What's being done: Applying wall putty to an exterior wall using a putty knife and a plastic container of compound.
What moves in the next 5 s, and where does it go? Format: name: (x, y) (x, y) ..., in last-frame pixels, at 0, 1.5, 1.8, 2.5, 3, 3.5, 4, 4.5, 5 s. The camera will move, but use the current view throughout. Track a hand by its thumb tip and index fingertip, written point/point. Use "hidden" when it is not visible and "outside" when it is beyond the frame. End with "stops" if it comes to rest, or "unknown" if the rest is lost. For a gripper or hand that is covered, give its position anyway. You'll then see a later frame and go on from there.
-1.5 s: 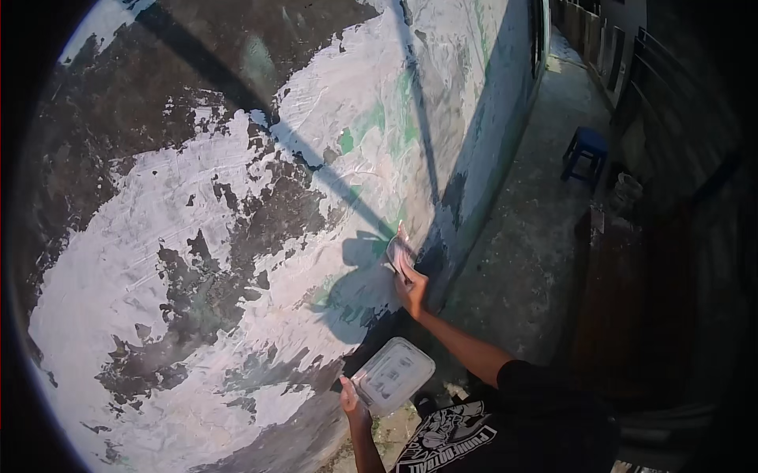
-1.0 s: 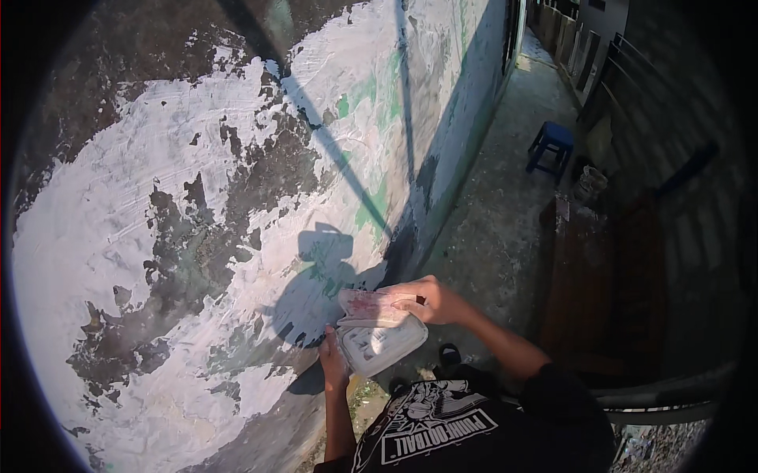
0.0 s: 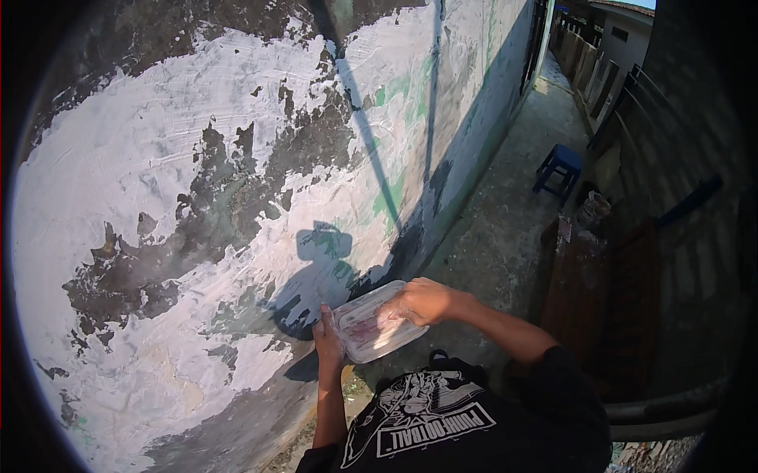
clear plastic putty container: (380, 323) (385, 323) (383, 326) (360, 334) (355, 332) (367, 324) stops
flat pink-and-white putty scraper: (374, 323) (377, 321) (396, 263) (416, 200) (383, 227) (376, 215) (383, 196) (392, 190) (395, 208)
left hand: (320, 305)/(345, 315) (326, 315)/(350, 320) (324, 314)/(349, 319) (305, 330)/(324, 340) (304, 329)/(325, 329) (313, 314)/(333, 321) (313, 318)/(331, 320) stops
right hand: (411, 313)/(383, 309) (414, 310)/(398, 306) (419, 272)/(414, 263) (417, 222)/(421, 210) (379, 243)/(383, 226) (377, 240)/(377, 229) (381, 223)/(382, 211) (386, 215)/(390, 201) (391, 234)/(398, 215)

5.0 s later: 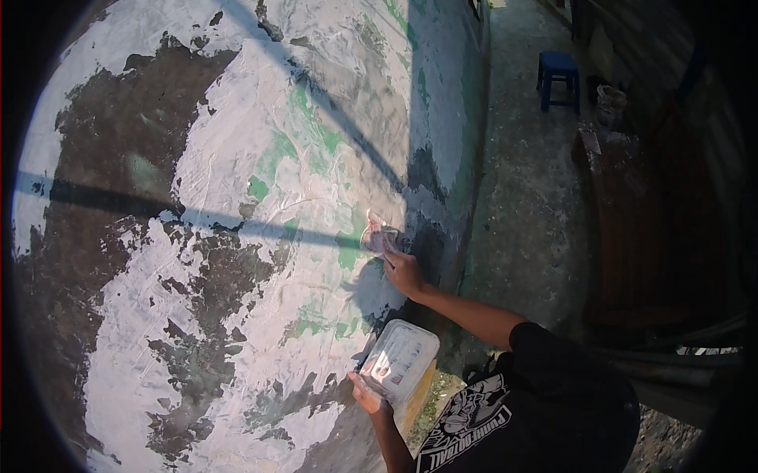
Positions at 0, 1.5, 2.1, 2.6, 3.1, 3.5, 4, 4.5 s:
flat pink-and-white putty scraper: (379, 236) (381, 283) (366, 367) (371, 382) (374, 395) (370, 397) (387, 397) (386, 392)
left hand: (348, 375)/(368, 362) (347, 386)/(367, 375) (351, 371)/(374, 364) (344, 382)/(368, 373) (342, 383)/(366, 383) (343, 380)/(368, 386) (342, 382)/(368, 374) (343, 376)/(371, 368)
right hand: (387, 263)/(385, 243) (394, 303)/(390, 286) (405, 348)/(361, 353) (401, 362)/(364, 371) (403, 373)/(365, 386) (402, 377)/(358, 388) (416, 377)/(380, 393) (420, 372)/(374, 387)

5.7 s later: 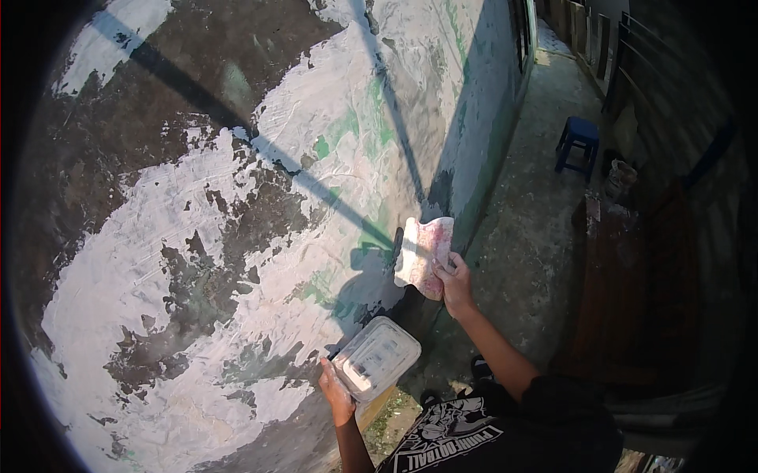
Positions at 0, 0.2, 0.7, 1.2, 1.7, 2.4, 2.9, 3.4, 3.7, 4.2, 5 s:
clear plastic putty container: (375, 359) (369, 368) (364, 373) (365, 373) (361, 383) (365, 382) (380, 366) (388, 360) (386, 364) (394, 369) (379, 380)
flat pink-and-white putty scraper: (424, 254) (418, 229) (371, 268) (374, 264) (389, 254) (378, 267) (386, 258) (384, 264) (366, 294) (375, 253) (353, 271)
left hand: (322, 360)/(346, 359) (318, 370)/(342, 365) (315, 376)/(335, 372) (316, 376)/(338, 372) (312, 387)/(335, 384) (317, 387)/(337, 385) (330, 363)/(353, 359) (341, 356)/(362, 352) (339, 361)/(361, 354) (348, 370)/(366, 362) (334, 385)/(354, 377)
right hand: (433, 262)/(433, 254) (421, 246)/(423, 241) (381, 286)/(379, 265) (383, 286)/(381, 268) (393, 273)/(390, 259) (381, 291)/(382, 271) (389, 281)/(390, 262) (391, 286)/(390, 265) (380, 309)/(374, 291) (380, 281)/(381, 257) (369, 293)/(362, 270)

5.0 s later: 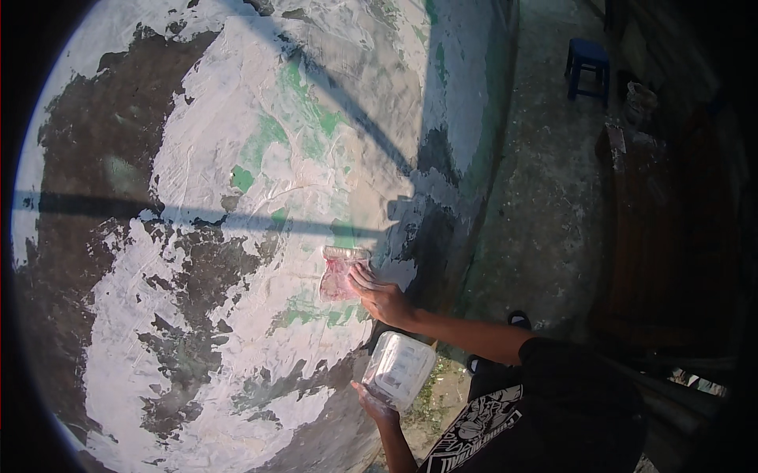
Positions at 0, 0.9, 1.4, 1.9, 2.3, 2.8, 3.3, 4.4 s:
clear plastic putty container: (398, 371) (409, 370) (406, 367) (399, 376) (386, 384) (371, 391) (367, 396) (385, 386)
flat pink-and-white putty scraper: (345, 273) (380, 181) (366, 258) (346, 366) (353, 386) (355, 396) (349, 403) (355, 418)
left hand: (352, 384)/(373, 371) (361, 387)/(382, 374) (358, 382)/(380, 380) (340, 369)/(366, 374) (335, 381)/(361, 391) (325, 390)/(350, 383) (321, 393)/(346, 385) (336, 387)/(363, 388)
right hand: (367, 291)/(352, 271) (386, 215)/(385, 191) (382, 283)/(376, 267) (385, 353)/(338, 354) (378, 370)/(351, 373) (376, 378)/(349, 381) (373, 389)/(338, 392) (388, 404)/(347, 409)

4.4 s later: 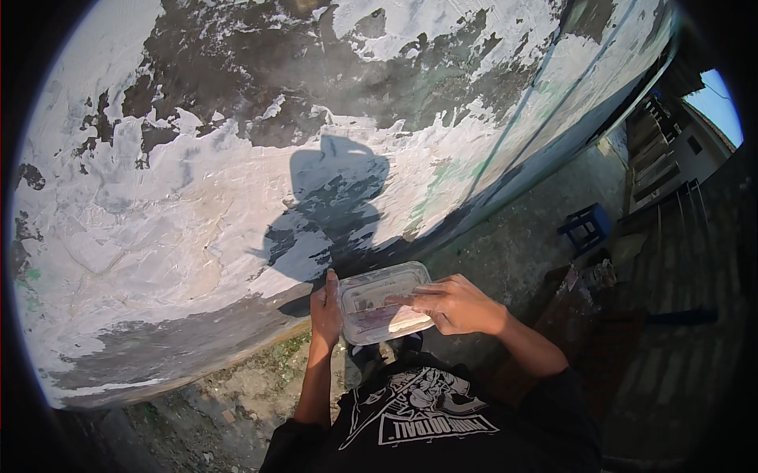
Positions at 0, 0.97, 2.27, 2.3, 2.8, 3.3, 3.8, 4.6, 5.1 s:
clear plastic putty container: (386, 304) (402, 302) (382, 291) (381, 292) (370, 299) (371, 301) (372, 302) (371, 304) (370, 310)
flat pink-and-white putty scraper: (383, 316) (437, 258) (474, 182) (479, 180) (468, 184) (458, 176) (453, 180) (451, 190) (451, 194)
left hand: (328, 275)/(348, 295) (349, 266)/(361, 293) (340, 277)/(351, 286) (338, 277)/(350, 287) (325, 290)/(336, 299) stops
right hand: (437, 314)/(394, 299) (453, 276)/(450, 251) (465, 207)/(475, 194) (468, 204)/(479, 191) (461, 213)/(472, 198) (450, 205)/(464, 186) (434, 205)/(449, 190) (446, 216)/(457, 198) (442, 219)/(455, 199)

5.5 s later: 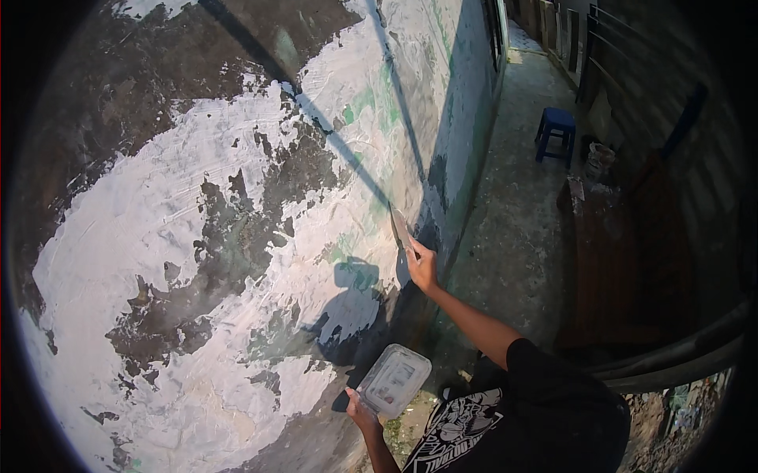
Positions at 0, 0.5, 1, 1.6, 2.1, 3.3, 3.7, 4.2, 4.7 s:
clear plastic putty container: (394, 381) (394, 376) (404, 372) (417, 372) (405, 385) (401, 390) (406, 392) (408, 387) (398, 378)
flat pink-and-white putty scraper: (400, 229) (398, 224) (378, 238) (372, 240) (378, 250) (390, 397) (392, 407) (391, 397) (401, 299)
left hand: (346, 392)/(368, 390) (350, 391)/(367, 385) (361, 386)/(381, 380) (375, 389)/(391, 382) (359, 400)/(379, 393) (345, 384)/(372, 385) (350, 384)/(375, 387) (356, 378)/(379, 387) (344, 373)/(368, 376)
right hand: (406, 252)/(406, 237) (402, 251)/(402, 234) (389, 260)/(387, 241) (394, 266)/(389, 243) (389, 271)/(385, 255) (420, 379)/(396, 379) (416, 391)/(396, 390) (414, 384)/(395, 377) (417, 309)/(403, 290)

